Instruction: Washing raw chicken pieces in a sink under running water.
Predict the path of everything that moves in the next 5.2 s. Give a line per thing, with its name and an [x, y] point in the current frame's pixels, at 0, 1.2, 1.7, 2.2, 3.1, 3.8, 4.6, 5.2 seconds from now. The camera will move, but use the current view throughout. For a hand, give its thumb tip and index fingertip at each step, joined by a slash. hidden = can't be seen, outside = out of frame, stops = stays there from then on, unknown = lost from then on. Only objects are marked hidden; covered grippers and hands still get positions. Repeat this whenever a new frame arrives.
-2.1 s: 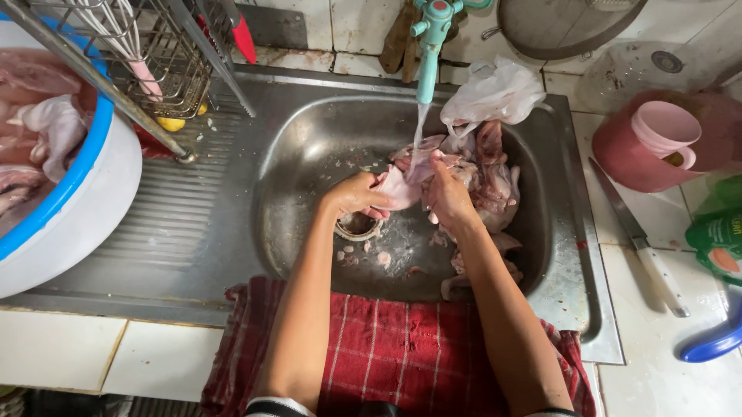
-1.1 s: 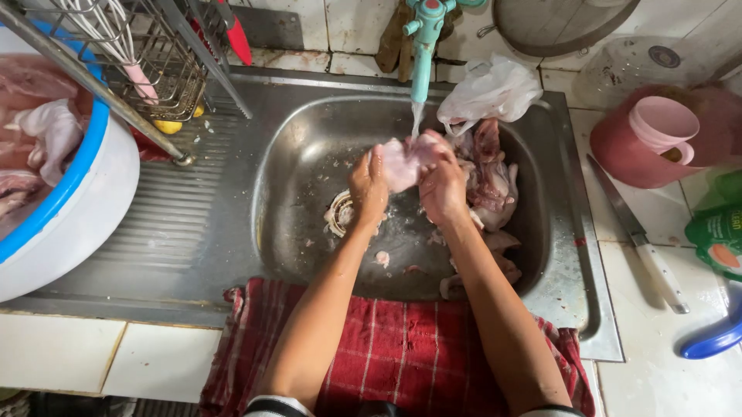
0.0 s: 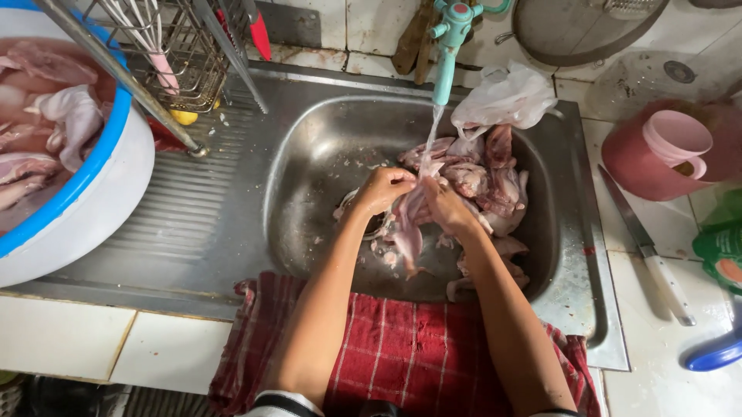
pale raw chicken piece: [408, 218] [382, 152] hidden hidden hidden hidden hidden hidden
raw chicken leg quarter: hidden [461, 210] [440, 221] [444, 203] [413, 190] [413, 200] [420, 190] [409, 187]
left hand: [414, 187]/[415, 179] [387, 135]/[384, 140] [188, 83]/[194, 87] [377, 165]/[378, 164] [411, 168]/[409, 180] [418, 200]/[408, 199] [413, 182]/[411, 184] [392, 170]/[398, 167]
right hand: [421, 171]/[416, 182] [387, 176]/[393, 150] [437, 190]/[447, 199] [458, 193]/[463, 198] [427, 187]/[432, 168] [414, 187]/[416, 184] [435, 166]/[433, 178] [421, 179]/[423, 174]

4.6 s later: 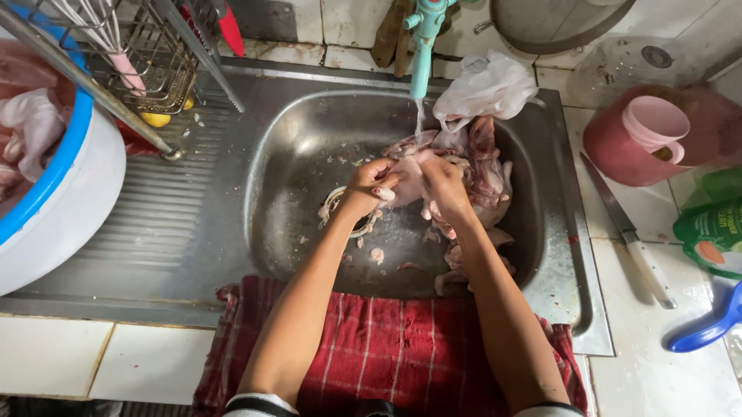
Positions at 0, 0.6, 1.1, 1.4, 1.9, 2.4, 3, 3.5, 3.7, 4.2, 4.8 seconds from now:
raw chicken leg quarter: [406, 182] [394, 179] [408, 191] [426, 187] [410, 185] [409, 189] [404, 179] [409, 194] [408, 199] [385, 217] [394, 209]
left hand: [399, 174]/[398, 175] [378, 162]/[384, 159] [406, 176]/[411, 173] [425, 170]/[426, 174] [399, 164]/[403, 153] [411, 164]/[413, 159] [423, 167]/[404, 148] [397, 173]/[399, 164] [397, 174]/[402, 171] [390, 194]/[389, 197] [390, 169]/[395, 177]
right hand: [421, 157]/[419, 169] [407, 171]/[409, 166] [415, 158]/[410, 169] [471, 138]/[436, 156] [412, 163]/[411, 158] [406, 173]/[411, 163] [413, 161]/[403, 147] [402, 180]/[408, 155] [405, 171]/[408, 161] [408, 187]/[407, 185] [423, 172]/[418, 167]

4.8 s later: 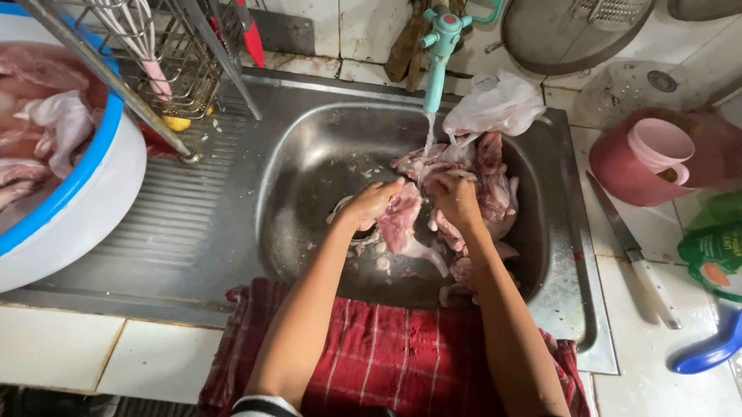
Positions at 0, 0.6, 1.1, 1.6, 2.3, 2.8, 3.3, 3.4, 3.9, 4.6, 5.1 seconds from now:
raw chicken leg quarter: [401, 220] [399, 235] [407, 227] [401, 220] [412, 220] [420, 208] [416, 199] [419, 198] [415, 193] [405, 188] [409, 190]
left hand: [398, 182]/[403, 190] [404, 205]/[401, 209] [421, 205]/[421, 210] [403, 187]/[403, 198] [410, 186]/[411, 190] [407, 175]/[412, 176] [415, 178]/[412, 170] [410, 177]/[403, 167] [401, 164]/[401, 159] [392, 162]/[386, 163] [400, 163]/[399, 159]
right hand: [431, 186]/[426, 181] [409, 200]/[414, 202] [437, 184]/[431, 179] [409, 193]/[410, 182] [422, 180]/[425, 174] [421, 195]/[414, 194] [411, 194]/[416, 188] [413, 195]/[423, 174] [439, 171]/[438, 167] [429, 174]/[424, 170] [437, 166]/[433, 170]

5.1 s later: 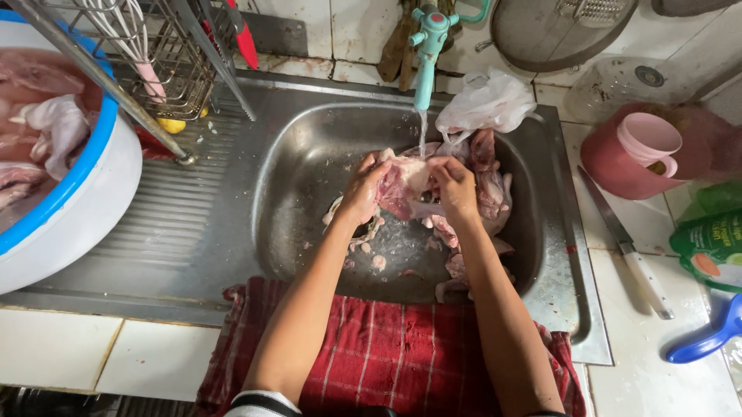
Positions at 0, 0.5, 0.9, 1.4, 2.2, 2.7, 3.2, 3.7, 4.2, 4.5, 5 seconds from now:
raw chicken leg quarter: [405, 186] [374, 168] [376, 167] [407, 180] [405, 193] [406, 176] [372, 169] [375, 163] [377, 157] [376, 156] [364, 155]
left hand: [395, 160]/[394, 156] [349, 140]/[345, 145] [352, 143]/[348, 144] [392, 151]/[402, 160] [407, 195]/[411, 202] [425, 183]/[400, 162] [366, 152]/[359, 115] [378, 155]/[378, 170] [386, 156]/[384, 167] [381, 156]/[382, 171] [366, 150]/[370, 162]
right hand: [432, 163]/[429, 166] [444, 171]/[450, 156] [404, 183]/[402, 185] [436, 162]/[430, 165] [411, 167]/[415, 159] [425, 158]/[418, 152] [423, 177]/[417, 178] [410, 173]/[404, 186] [406, 188]/[402, 196] [403, 184]/[397, 191] [400, 180]/[394, 179]

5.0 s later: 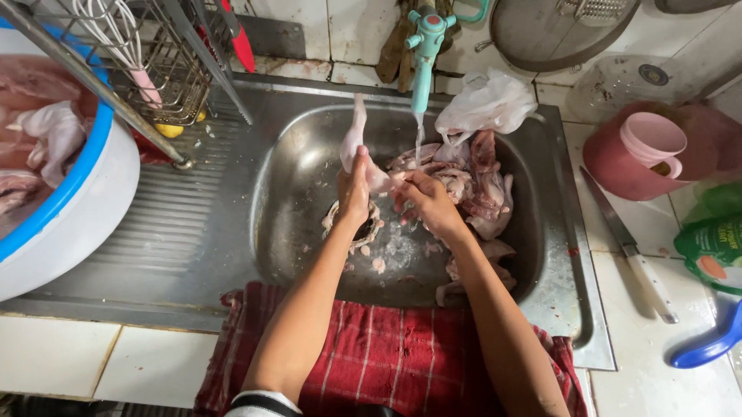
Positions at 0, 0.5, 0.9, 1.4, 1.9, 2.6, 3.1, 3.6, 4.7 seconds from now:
raw chicken leg quarter: [362, 158] [380, 161] [386, 173] [381, 175] [375, 175] [363, 168] [348, 164] [386, 167] [433, 216]
left hand: [363, 153]/[368, 164] [387, 157]/[383, 170] [423, 168]/[398, 141] [415, 171]/[392, 140] [403, 184]/[390, 142] [387, 170]/[363, 139] [403, 171]/[375, 127] [423, 166]/[413, 165] [446, 219]/[433, 223]
right hand: [398, 182]/[392, 182] [408, 180]/[406, 186] [416, 182]/[408, 192] [415, 183]/[410, 196] [408, 186]/[405, 188] [396, 184]/[396, 188] [401, 201]/[407, 202] [396, 211]/[400, 214] [472, 166]/[464, 170]

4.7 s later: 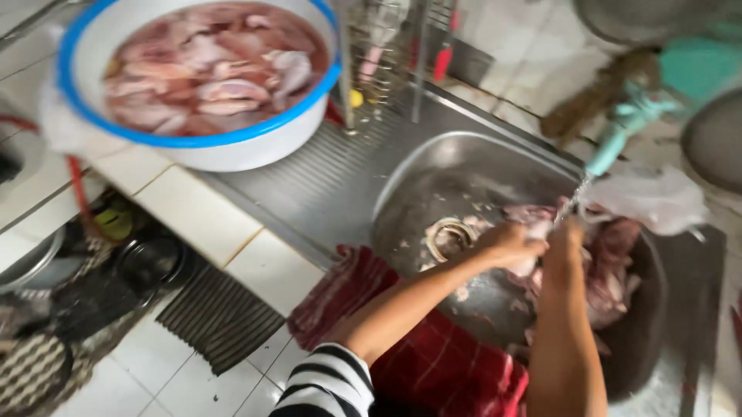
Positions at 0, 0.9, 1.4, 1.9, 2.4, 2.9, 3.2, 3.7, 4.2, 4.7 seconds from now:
raw chicken leg quarter: [530, 246] [214, 55] [240, 52] [272, 50] stops
pink raw chicken chunk: [531, 263] [531, 263] [531, 263] [541, 260] [523, 218] [541, 208] [543, 203] [521, 217] [512, 202] [511, 195]
left hand: [544, 251]/[525, 252] [222, 56]/[208, 38] [196, 199]/[238, 178] [414, 144]/[393, 147] [529, 205]/[517, 205] [510, 192]/[503, 194] [510, 191]/[506, 197] [513, 227]/[508, 225] [518, 191]/[505, 200] [497, 168]/[484, 182]
right hand: [570, 215]/[558, 217] [521, 217]/[499, 215] [554, 273]/[518, 229] [518, 258]/[540, 247] [505, 236]/[537, 193] [524, 211]/[532, 199] [533, 201]/[521, 203] [511, 212]/[506, 218] [521, 208]/[512, 212] [518, 208]/[521, 205]

